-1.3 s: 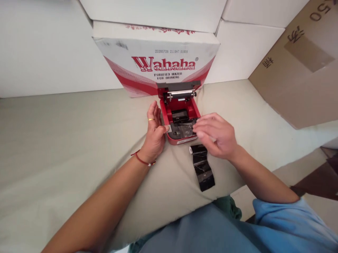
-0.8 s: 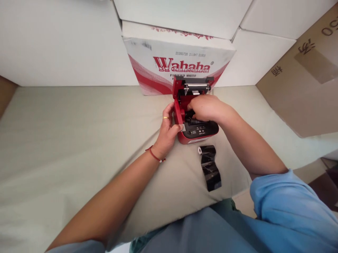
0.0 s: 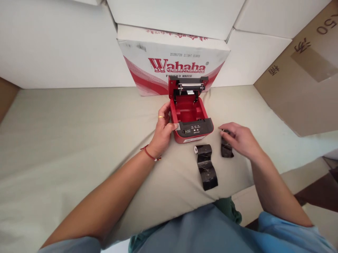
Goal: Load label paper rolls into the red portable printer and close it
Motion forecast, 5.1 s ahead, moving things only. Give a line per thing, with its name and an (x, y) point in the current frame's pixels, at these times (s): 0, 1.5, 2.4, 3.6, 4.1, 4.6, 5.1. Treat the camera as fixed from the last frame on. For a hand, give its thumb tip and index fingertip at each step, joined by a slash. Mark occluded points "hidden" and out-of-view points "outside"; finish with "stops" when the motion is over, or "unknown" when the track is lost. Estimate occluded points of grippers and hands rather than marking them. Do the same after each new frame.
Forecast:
black label roll with longer tail: (206, 165) (186, 120) (188, 117) (192, 129) (192, 129) (189, 119) (211, 134)
left hand: (178, 127)/(170, 103) (178, 125)/(171, 104) (186, 139)/(196, 133) (177, 122)/(167, 104) (177, 124)/(162, 99) (178, 126)/(170, 104) (178, 125)/(170, 104)
right hand: (220, 135)/(214, 133) (189, 121)/(182, 118) (203, 70)/(195, 68) (198, 127)/(194, 117) (204, 139)/(197, 137) (184, 108)/(184, 110) (209, 132)/(208, 125)

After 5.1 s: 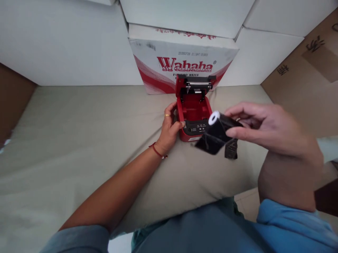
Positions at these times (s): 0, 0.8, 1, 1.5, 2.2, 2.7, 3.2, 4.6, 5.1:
black label roll with shorter tail: (231, 148) (229, 138) (235, 136) (194, 112) (192, 118) (195, 115) (196, 119) (200, 127) (200, 127)
black label roll with longer tail: (218, 133) (211, 167) stops
left hand: (184, 123)/(176, 103) (184, 125)/(177, 103) (184, 124)/(177, 103) (184, 123)/(177, 103) (183, 122)/(176, 104) (192, 136)/(201, 128) (192, 137)/(203, 130) (180, 118)/(165, 90) (182, 122)/(173, 100)
right hand: (216, 131)/(214, 124) (231, 132)/(226, 127) (237, 134)/(234, 129) (195, 111)/(188, 105) (203, 140)/(193, 133) (214, 121)/(204, 116) (226, 81)/(204, 89) (214, 132)/(202, 132) (205, 110)/(201, 121)

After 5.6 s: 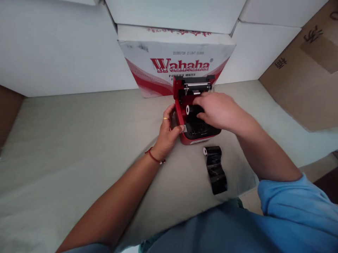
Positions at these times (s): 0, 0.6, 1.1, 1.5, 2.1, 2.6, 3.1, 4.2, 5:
black label roll with shorter tail: (195, 115) (233, 145) (235, 150) stops
black label roll with longer tail: (215, 168) (215, 168) (217, 175) (204, 123) (194, 118) (193, 122) (196, 120) (196, 129) (196, 129)
left hand: (184, 128)/(175, 104) (183, 127)/(175, 104) (184, 127)/(175, 104) (184, 127)/(176, 104) (184, 125)/(175, 104) (183, 125)/(175, 106) (192, 140)/(202, 131) (180, 129)/(184, 110) (183, 126)/(173, 102)
right hand: (198, 113)/(192, 108) (225, 136)/(218, 133) (220, 160)/(213, 157) (204, 111)/(199, 108) (194, 109)/(191, 109) (201, 131)/(193, 128) (211, 127)/(198, 117) (203, 129)/(199, 116) (207, 139)/(200, 133)

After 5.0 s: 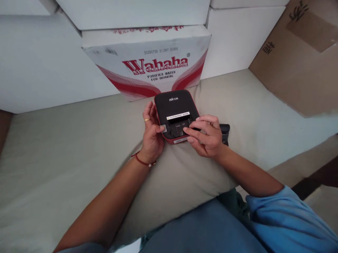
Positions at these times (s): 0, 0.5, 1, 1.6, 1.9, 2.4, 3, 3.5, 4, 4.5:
red portable printer with black lid: (177, 116) (175, 111) (177, 111) (177, 110) (178, 111) (177, 111) (178, 109) (179, 110) (178, 111) (173, 110)
black label roll with shorter tail: (224, 134) (224, 134) (224, 134) (224, 134) (224, 134) (220, 139) (223, 133) (178, 113) (172, 119) (175, 120)
black label roll with longer tail: (179, 128) (178, 118) (179, 117) (179, 114) (210, 150) (200, 166) stops
left hand: (164, 127)/(153, 103) (165, 128)/(157, 106) (166, 128)/(157, 106) (166, 128)/(157, 106) (166, 128)/(158, 106) (166, 128)/(158, 106) (166, 128)/(159, 106) (167, 126)/(159, 106) (166, 127)/(158, 106) (172, 137)/(171, 121)
right hand: (189, 138)/(181, 132) (183, 109)/(178, 110) (180, 109)/(175, 106) (181, 109)/(173, 104) (208, 145)/(197, 133) (221, 132)/(216, 125) (227, 134)/(223, 124) (181, 108)/(173, 103) (178, 116)/(171, 115) (192, 142)/(183, 133)

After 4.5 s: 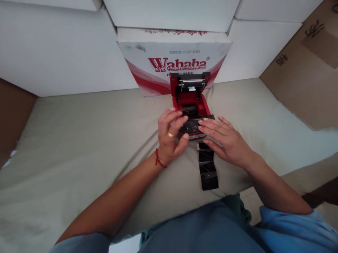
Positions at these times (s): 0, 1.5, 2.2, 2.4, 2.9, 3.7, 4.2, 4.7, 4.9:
black label roll with shorter tail: (191, 117) (195, 125) (195, 125) (195, 125) (195, 125) (190, 114) (193, 108) (237, 139) (230, 144)
left hand: (186, 133)/(187, 118) (183, 131)/(184, 112) (178, 121)/(169, 101) (177, 120)/(164, 97) (179, 124)/(169, 101) (179, 124)/(173, 103) stops
right hand: (205, 140)/(196, 130) (200, 120)/(196, 109) (205, 122)/(197, 118) (206, 133)/(197, 132) (206, 121)/(200, 125) (195, 110)/(189, 106) (193, 106)/(186, 99) (238, 124)/(231, 122) (231, 131)/(228, 129)

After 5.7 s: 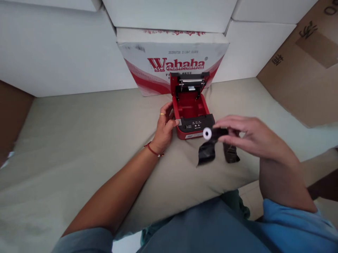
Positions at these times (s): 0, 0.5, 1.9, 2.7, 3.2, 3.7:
black label roll with longer tail: (212, 142) (190, 112) (191, 116) (192, 124) stops
left hand: (178, 123)/(173, 104) (178, 123)/(173, 104) (189, 134)/(200, 127) (188, 136)/(200, 128) (178, 102)/(182, 97) (181, 109)/(179, 96)
right hand: (214, 137)/(206, 131) (191, 105)/(187, 100) (210, 120)/(201, 109) (202, 119)/(193, 113) stops

